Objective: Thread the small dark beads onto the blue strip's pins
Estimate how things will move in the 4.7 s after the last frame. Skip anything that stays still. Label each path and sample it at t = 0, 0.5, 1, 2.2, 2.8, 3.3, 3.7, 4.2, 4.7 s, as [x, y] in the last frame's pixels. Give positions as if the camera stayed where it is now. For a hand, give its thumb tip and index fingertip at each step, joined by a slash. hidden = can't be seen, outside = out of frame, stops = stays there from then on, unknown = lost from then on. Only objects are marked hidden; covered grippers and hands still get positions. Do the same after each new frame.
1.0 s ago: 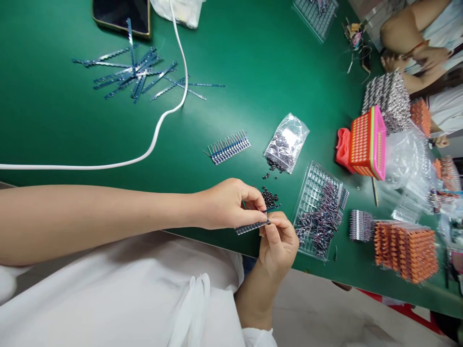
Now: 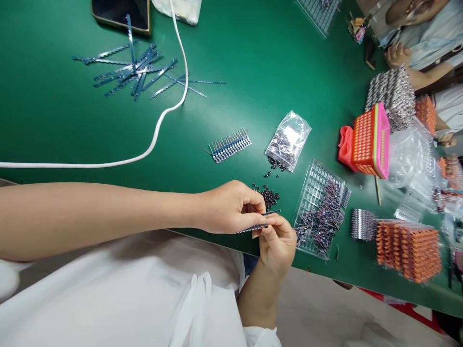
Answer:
blue strip with metal pins: [255, 227] [256, 227] [256, 226] [258, 227] [256, 214] [256, 207] [255, 207] [257, 211] [266, 224]
left hand: [266, 221]/[257, 227] [265, 221]/[256, 229] [263, 222]/[256, 230] [264, 224]/[261, 229] [266, 212]/[260, 213] [267, 203]/[262, 204] [267, 202]/[261, 204] [269, 210]/[264, 210] [274, 228]/[270, 226]
right hand: [266, 225]/[265, 223] [265, 225]/[264, 223] [264, 226]/[262, 224] [271, 230]/[267, 228] [314, 231]/[314, 227] [288, 219]/[287, 213] [277, 211]/[275, 204] [280, 211]/[277, 212] [277, 219]/[277, 220]

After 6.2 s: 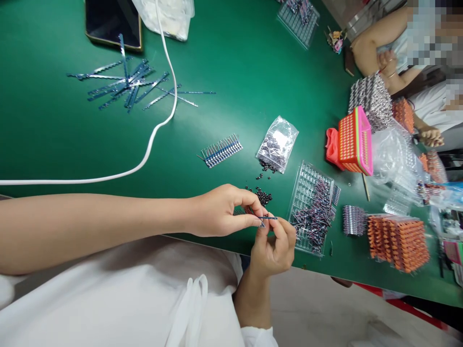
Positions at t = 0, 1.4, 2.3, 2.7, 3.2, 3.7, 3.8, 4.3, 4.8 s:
blue strip with metal pins: [259, 223] [256, 220] [254, 219] [255, 219] [251, 222] [249, 223] stops
left hand: [262, 223]/[261, 223] [262, 216]/[259, 217] [262, 216]/[259, 218] [262, 217]/[258, 218] [262, 216]/[257, 218] [261, 216]/[256, 217] [260, 216]/[256, 217] [259, 217]/[254, 222] [257, 220]/[249, 227]
right hand: [265, 220]/[269, 218] [267, 222]/[266, 222] [265, 221]/[264, 222] [265, 222]/[264, 222] [264, 221]/[263, 223] [264, 222]/[263, 222] [264, 221]/[263, 222] [263, 222]/[261, 224] [257, 226]/[258, 224]

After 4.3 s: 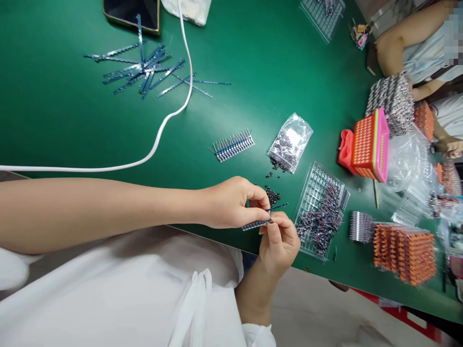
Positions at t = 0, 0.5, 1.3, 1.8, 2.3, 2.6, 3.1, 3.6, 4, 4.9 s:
left hand: [269, 217]/[263, 221] [267, 220]/[258, 226] [266, 217]/[259, 222] [265, 219]/[262, 219] [266, 216]/[261, 220] [264, 219]/[259, 224] [262, 220]/[257, 227] [261, 218]/[255, 227] [260, 219]/[255, 228] [265, 220]/[269, 213]
right hand: [271, 222]/[270, 223] [265, 226]/[267, 223] [269, 222]/[266, 222] [270, 222]/[267, 220] [269, 222]/[266, 221] [265, 224]/[266, 222] [263, 224]/[263, 223] [262, 223]/[263, 223] [260, 223]/[261, 222] [271, 221]/[271, 219]

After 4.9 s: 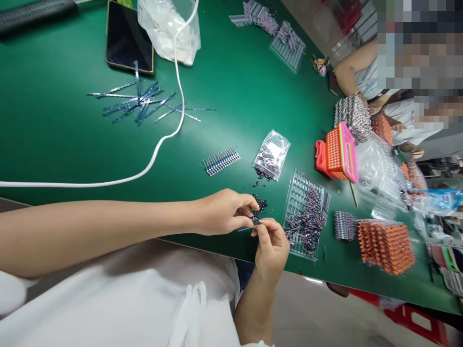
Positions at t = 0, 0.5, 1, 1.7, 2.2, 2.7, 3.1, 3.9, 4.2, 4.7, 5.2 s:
blue strip with metal pins: [249, 225] [249, 228] [252, 209] [249, 203] [247, 206] [248, 206] [249, 207] [257, 222] stops
left hand: [253, 224]/[257, 218] [255, 226]/[250, 232] [258, 205]/[252, 210] [256, 199]/[250, 203] [255, 200]/[251, 204] [255, 201]/[250, 205] [256, 204]/[252, 207] [260, 221]/[262, 221] [261, 220]/[261, 221] [261, 216]/[259, 217] [260, 217]/[259, 217]
right hand: [259, 226]/[259, 224] [260, 231]/[256, 231] [311, 228]/[310, 225] [265, 226]/[262, 221] [258, 225]/[254, 219] [255, 224]/[253, 218] [257, 221]/[255, 221] [265, 221]/[268, 220] [264, 220]/[268, 218] [266, 224]/[265, 224] [264, 224]/[263, 224]

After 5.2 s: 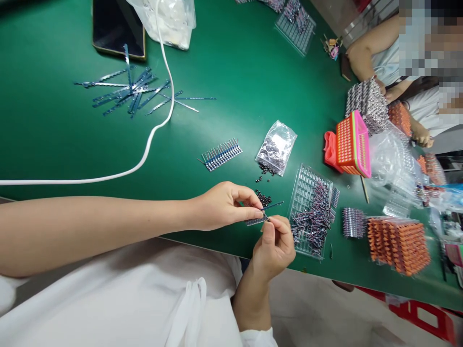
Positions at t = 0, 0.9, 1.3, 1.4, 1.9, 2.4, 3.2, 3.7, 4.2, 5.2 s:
blue strip with metal pins: [258, 219] [252, 223] [250, 224] [250, 225] [250, 224] [247, 227] [248, 228] [247, 226] [246, 223] [250, 230]
left hand: [263, 216]/[261, 216] [262, 219]/[257, 218] [261, 219]/[255, 219] [260, 220]/[254, 222] [259, 219]/[255, 222] [255, 221]/[250, 227] [252, 222]/[248, 230] [253, 221]/[248, 229] [255, 219]/[248, 223] [256, 228]/[252, 232]
right hand: [268, 223]/[267, 223] [265, 222]/[264, 223] [266, 222]/[263, 223] [265, 223]/[263, 223] [263, 224]/[261, 225] [257, 227]/[257, 224] [254, 226]/[255, 225] [253, 225]/[255, 223] [255, 222]/[255, 222] [262, 234]/[259, 232]

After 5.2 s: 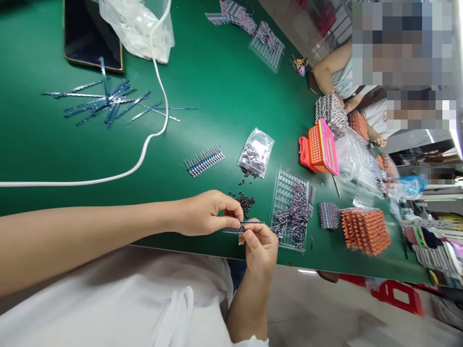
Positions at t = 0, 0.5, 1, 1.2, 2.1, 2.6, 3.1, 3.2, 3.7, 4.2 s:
blue strip with metal pins: [235, 228] [235, 205] [233, 203] [233, 203] [233, 206] [240, 219] [242, 219] [242, 218] [242, 217] [241, 215]
left hand: [240, 225]/[236, 230] [241, 201]/[237, 204] [241, 197]/[236, 201] [240, 198]/[236, 201] [240, 201]/[237, 205] [244, 219]/[246, 219] [247, 215]/[246, 215] [246, 216]/[247, 215] [245, 212]/[246, 214] [245, 210]/[243, 211]
right hand: [246, 231]/[243, 230] [291, 222]/[292, 219] [259, 220]/[258, 215] [249, 219]/[246, 214] [246, 214]/[243, 213] [249, 219]/[249, 220] [251, 216]/[254, 215] [251, 216]/[254, 214] [250, 218]/[251, 216] [251, 219]/[249, 220]

